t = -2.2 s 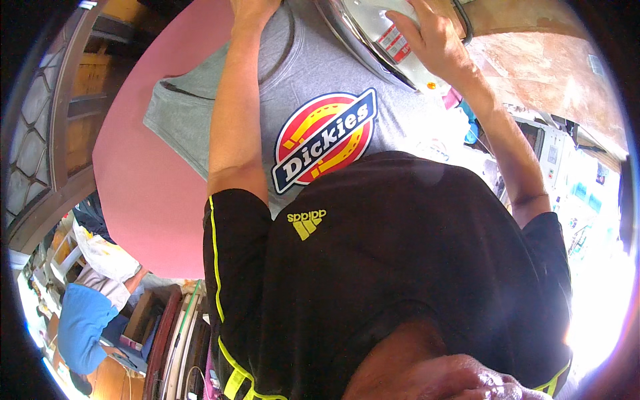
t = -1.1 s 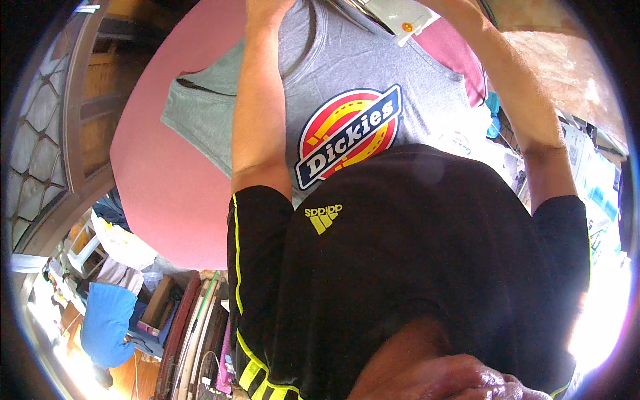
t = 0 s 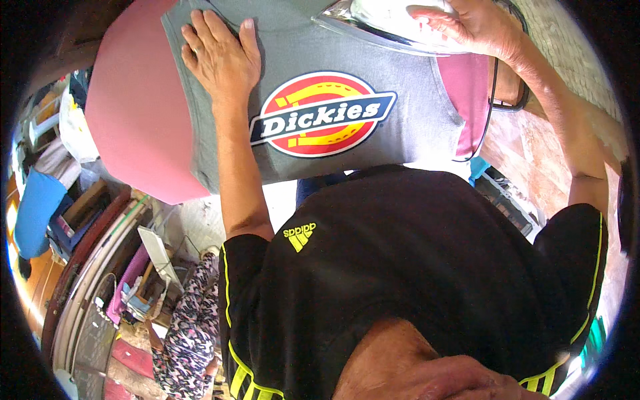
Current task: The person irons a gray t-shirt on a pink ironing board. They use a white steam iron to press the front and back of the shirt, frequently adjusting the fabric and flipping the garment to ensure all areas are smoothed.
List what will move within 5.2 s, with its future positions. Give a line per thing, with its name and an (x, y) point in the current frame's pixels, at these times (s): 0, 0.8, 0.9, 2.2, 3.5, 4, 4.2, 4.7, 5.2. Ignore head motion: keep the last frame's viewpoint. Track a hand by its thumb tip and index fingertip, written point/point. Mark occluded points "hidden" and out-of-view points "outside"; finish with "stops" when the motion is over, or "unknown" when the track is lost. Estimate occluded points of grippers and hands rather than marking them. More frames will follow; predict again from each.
white steam iron: (392, 22) (334, 39) (330, 41) (242, 26) outside (248, 14) (248, 17) outside (370, 26)
gray Dickies tank top: (320, 90) (320, 90) (320, 90) (301, 94) (307, 84) (295, 89) (299, 90) (305, 83) (302, 90)
left hand: (254, 24)/(208, 14) (211, 24)/(197, 7) (210, 24)/(197, 7) (171, 7)/(172, 4) (192, 1)/(186, 1) (179, 12)/(179, 11) (180, 12)/(177, 10) (182, 6)/(178, 5) (263, 50)/(226, 30)
right hand: (419, 20)/(424, 4) (337, 31)/(341, 10) (335, 31)/(339, 10) (197, 15)/outside outside outside outside outside (382, 28)/(383, 8)

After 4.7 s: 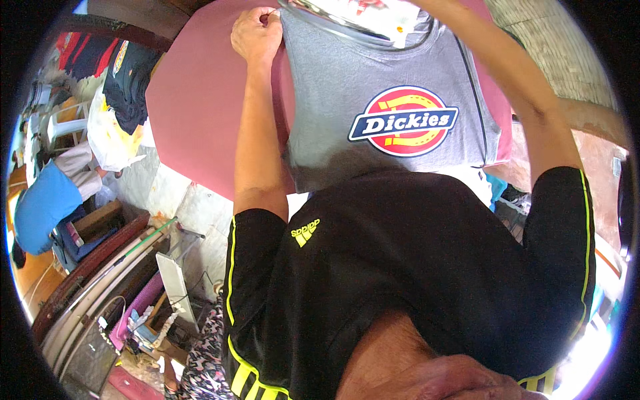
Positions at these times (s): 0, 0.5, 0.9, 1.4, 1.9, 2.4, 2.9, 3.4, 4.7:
white steam iron: (360, 18) (443, 57) (420, 53) (418, 52) (430, 52) (473, 49) (425, 22) (427, 20) (417, 29)
left hand: (278, 13)/(272, 11) (357, 66)/(330, 41) (321, 66)/(299, 41) (326, 60)/(303, 37) (325, 62)/(300, 40) (348, 60)/(311, 37) (372, 66)/(340, 40) (372, 68)/(339, 42) (348, 113)/(332, 95)
right hand: outside (453, 59)/(449, 46) (411, 48)/(407, 31) (420, 46)/(409, 24) (433, 46)/(427, 29) (475, 35)/(468, 27) (418, 5)/(413, 3) outside outside

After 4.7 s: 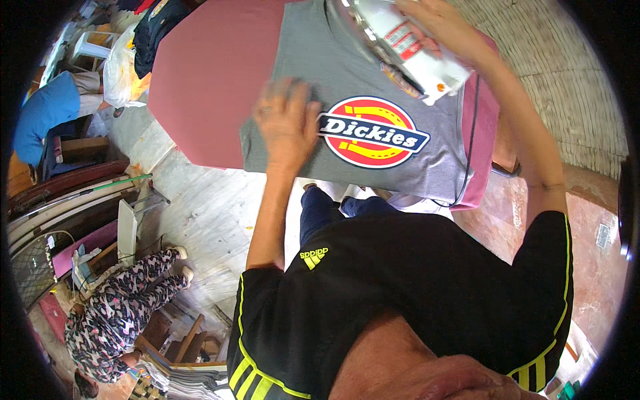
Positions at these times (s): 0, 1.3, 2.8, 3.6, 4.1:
white steam iron: (402, 44) (322, 49) (426, 74) (411, 69) (537, 171)
gray Dickies tank top: (365, 110) (356, 123) (367, 114) stops
left hand: (315, 108)/(304, 87) (254, 124)/(243, 129) (327, 54)/(324, 30) (314, 47)/(313, 24) (398, 103)/(411, 77)
right hand: (399, 5)/(399, 16) (324, 33)/(325, 25) (443, 79)/(436, 61) (421, 74)/(418, 54) (563, 152)/(552, 159)

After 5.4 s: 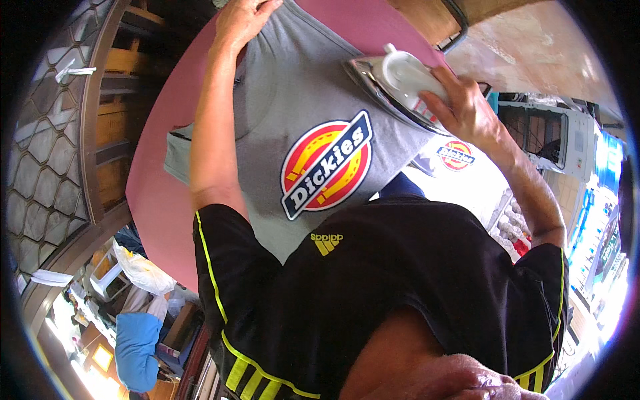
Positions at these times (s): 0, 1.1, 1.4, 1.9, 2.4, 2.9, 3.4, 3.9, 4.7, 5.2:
white steam iron: (408, 90) (349, 25) (434, 14) outside (454, 26) stops
gray Dickies tank top: (305, 140) (305, 140) (305, 140) (298, 143) (310, 152) (325, 172) (473, 252) (501, 167) (456, 148) (454, 151)
left hand: (281, 1)/(272, 1) (248, 49)/(231, 36) (228, 183)/(211, 178) (248, 239)/(233, 245) (255, 237)/(240, 242) (274, 264)/(268, 260) (349, 256)/(340, 247) (438, 127)/(441, 113) (385, 159)/(385, 157) (370, 196)/(363, 188)
right hand: (420, 99)/(422, 73) outside outside outside (424, 45)/(426, 35) (452, 107)/(453, 105) (533, 226)/(536, 223) (551, 175)/(550, 169) (477, 181)/(478, 180) (455, 196)/(457, 190)

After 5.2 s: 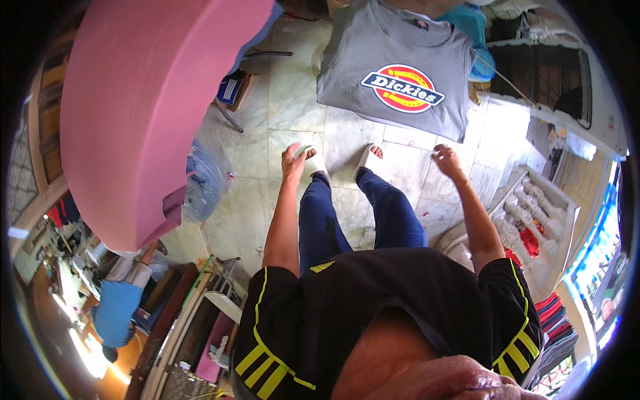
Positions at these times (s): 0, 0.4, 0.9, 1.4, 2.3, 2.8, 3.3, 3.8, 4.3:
gray Dickies tank top: (173, 173) (173, 173) (173, 173) (173, 173) (167, 183) (168, 290) (171, 295) (109, 292) (89, 128)
left hand: (303, 152)/(296, 142) (274, 197)/(270, 195) (182, 196)/(186, 195) (193, 164)/(194, 165) (170, 192)/(175, 192) (170, 285)/(168, 286) (174, 396)/(148, 389) (77, 358)/(66, 355) (73, 174)/(66, 174)
right hand: (430, 156)/(433, 148) (283, 162)/(269, 157) (135, 170)/(128, 166) (126, 169)/(120, 151) (121, 181)/(114, 163) (139, 194)/(128, 195) (219, 228)/(206, 205) (245, 153)/(231, 131) outside

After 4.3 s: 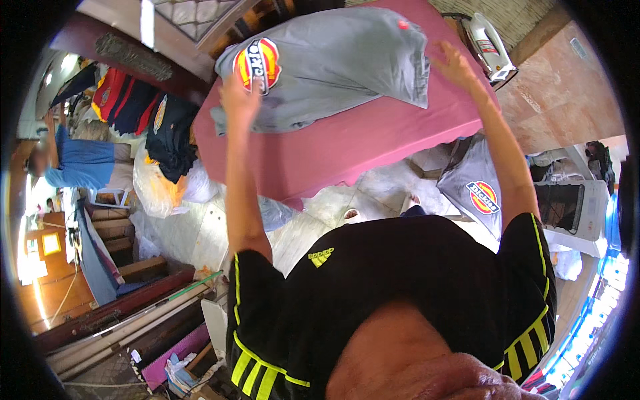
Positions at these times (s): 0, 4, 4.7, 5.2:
gray Dickies tank top: (320, 70) (207, 386) (310, 270) (189, 314)
left hand: (256, 78)/(237, 69) outside (337, 360)/(331, 362) outside
right hand: (429, 54)/(432, 38) (131, 232)/(126, 229) (211, 200)/(200, 195) (94, 156)/(91, 163)

